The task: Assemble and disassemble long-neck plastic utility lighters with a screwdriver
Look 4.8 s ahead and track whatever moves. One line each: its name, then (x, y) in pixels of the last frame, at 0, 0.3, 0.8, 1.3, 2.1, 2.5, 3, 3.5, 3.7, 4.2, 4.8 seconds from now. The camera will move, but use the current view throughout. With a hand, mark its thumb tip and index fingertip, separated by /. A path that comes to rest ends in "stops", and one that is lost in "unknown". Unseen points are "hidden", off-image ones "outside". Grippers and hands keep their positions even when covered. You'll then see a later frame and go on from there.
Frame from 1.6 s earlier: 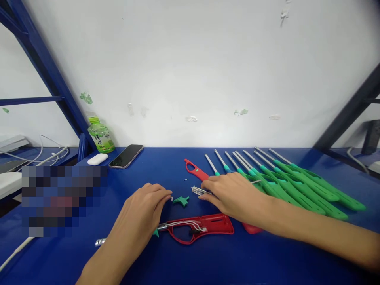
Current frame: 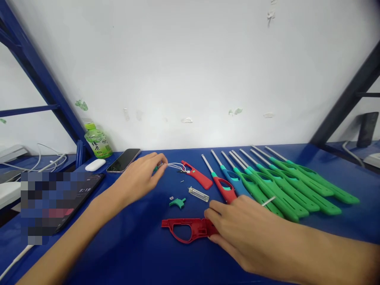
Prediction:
red lighter casing base half: (195, 228) (197, 228) (199, 227) (201, 226) (214, 223) (215, 193) (229, 185) (226, 177) (226, 174) (213, 160) (213, 160)
red lighter casing cover half: (198, 176) (198, 176) (198, 176) (198, 176) (198, 176) (202, 176) (210, 163) (211, 157) stops
metal lighter neck with wires: (154, 168) (156, 165) (154, 158) (162, 153) stops
dark-handled screwdriver: (267, 202) (270, 203) (273, 203) (273, 205) (290, 199) (292, 185) (294, 171) (287, 163) (284, 161) (256, 164) (248, 174)
left hand: (167, 167)/(165, 168) (168, 169)/(167, 162) (165, 162)/(164, 155) (174, 154)/(173, 148) (191, 172)/(193, 163) (195, 175)/(196, 167) (204, 166)/(203, 159) unknown
right hand: (211, 234)/(217, 233) (214, 236)/(219, 233) (215, 235)/(222, 235) (212, 239)/(222, 235) (231, 232)/(237, 232) (217, 201)/(230, 207) (230, 190)/(249, 199) unknown

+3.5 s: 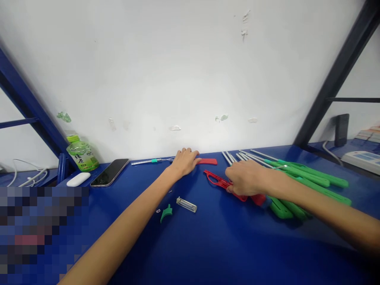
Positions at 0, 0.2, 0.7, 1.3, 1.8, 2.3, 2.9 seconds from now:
red lighter casing base half: (213, 185) (212, 182) (197, 170) stops
clear plastic fuel tank: (187, 205) (187, 205) (187, 205) (187, 200) (189, 198) (165, 219) (160, 230)
green plastic trigger: (167, 211) (167, 211) (167, 211) (167, 211) (165, 213) (138, 225) (138, 226)
dark-handled screwdriver: (269, 168) (267, 165) (240, 170) (235, 180) (237, 179) (214, 189) (190, 167)

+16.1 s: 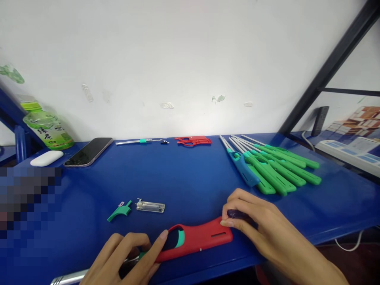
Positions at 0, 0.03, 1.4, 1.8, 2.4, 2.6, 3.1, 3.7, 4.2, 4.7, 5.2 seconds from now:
dark-handled screwdriver: (239, 215) (239, 215) (231, 219) (240, 216) (253, 233) (253, 246) (247, 250) (243, 250) (245, 249) (242, 243) (241, 247)
red long-neck utility lighter: (172, 243) (172, 243) (164, 245) (175, 251) (174, 243) (173, 241) (174, 245) (178, 248) (178, 248) (177, 245) (174, 248)
right hand: (222, 213)/(224, 227) (222, 212)/(225, 226) (202, 252)/(202, 223) (217, 254)/(214, 231) (218, 233)/(212, 224) (222, 232)/(207, 227) (218, 240)/(202, 223) (217, 242)/(200, 229) (213, 245)/(202, 235) (210, 246)/(204, 238) (213, 246)/(205, 237)

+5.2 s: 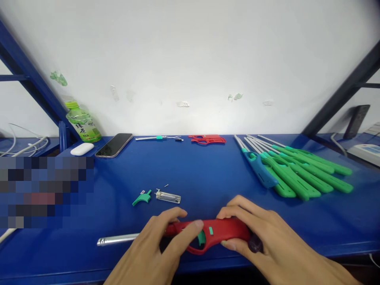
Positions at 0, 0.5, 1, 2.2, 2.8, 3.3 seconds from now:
dark-handled screwdriver: (256, 243) (259, 213) (263, 249) (258, 245) (270, 230) (263, 245)
red long-neck utility lighter: (190, 235) (192, 237) (193, 236) (203, 237) (196, 234) (192, 235)
clear plastic fuel tank: hidden (227, 226) (223, 227) (222, 221) (234, 208) (223, 220)
left hand: (167, 239)/(193, 222) (168, 239)/(193, 220) (176, 230)/(191, 229) (189, 232)/(203, 214) (178, 228)/(198, 217) (189, 229)/(206, 217)
right hand: (227, 239)/(219, 230) (234, 201)/(231, 188) (229, 230)/(218, 223) (236, 223)/(222, 216) (241, 213)/(233, 208) (233, 225)/(224, 219)

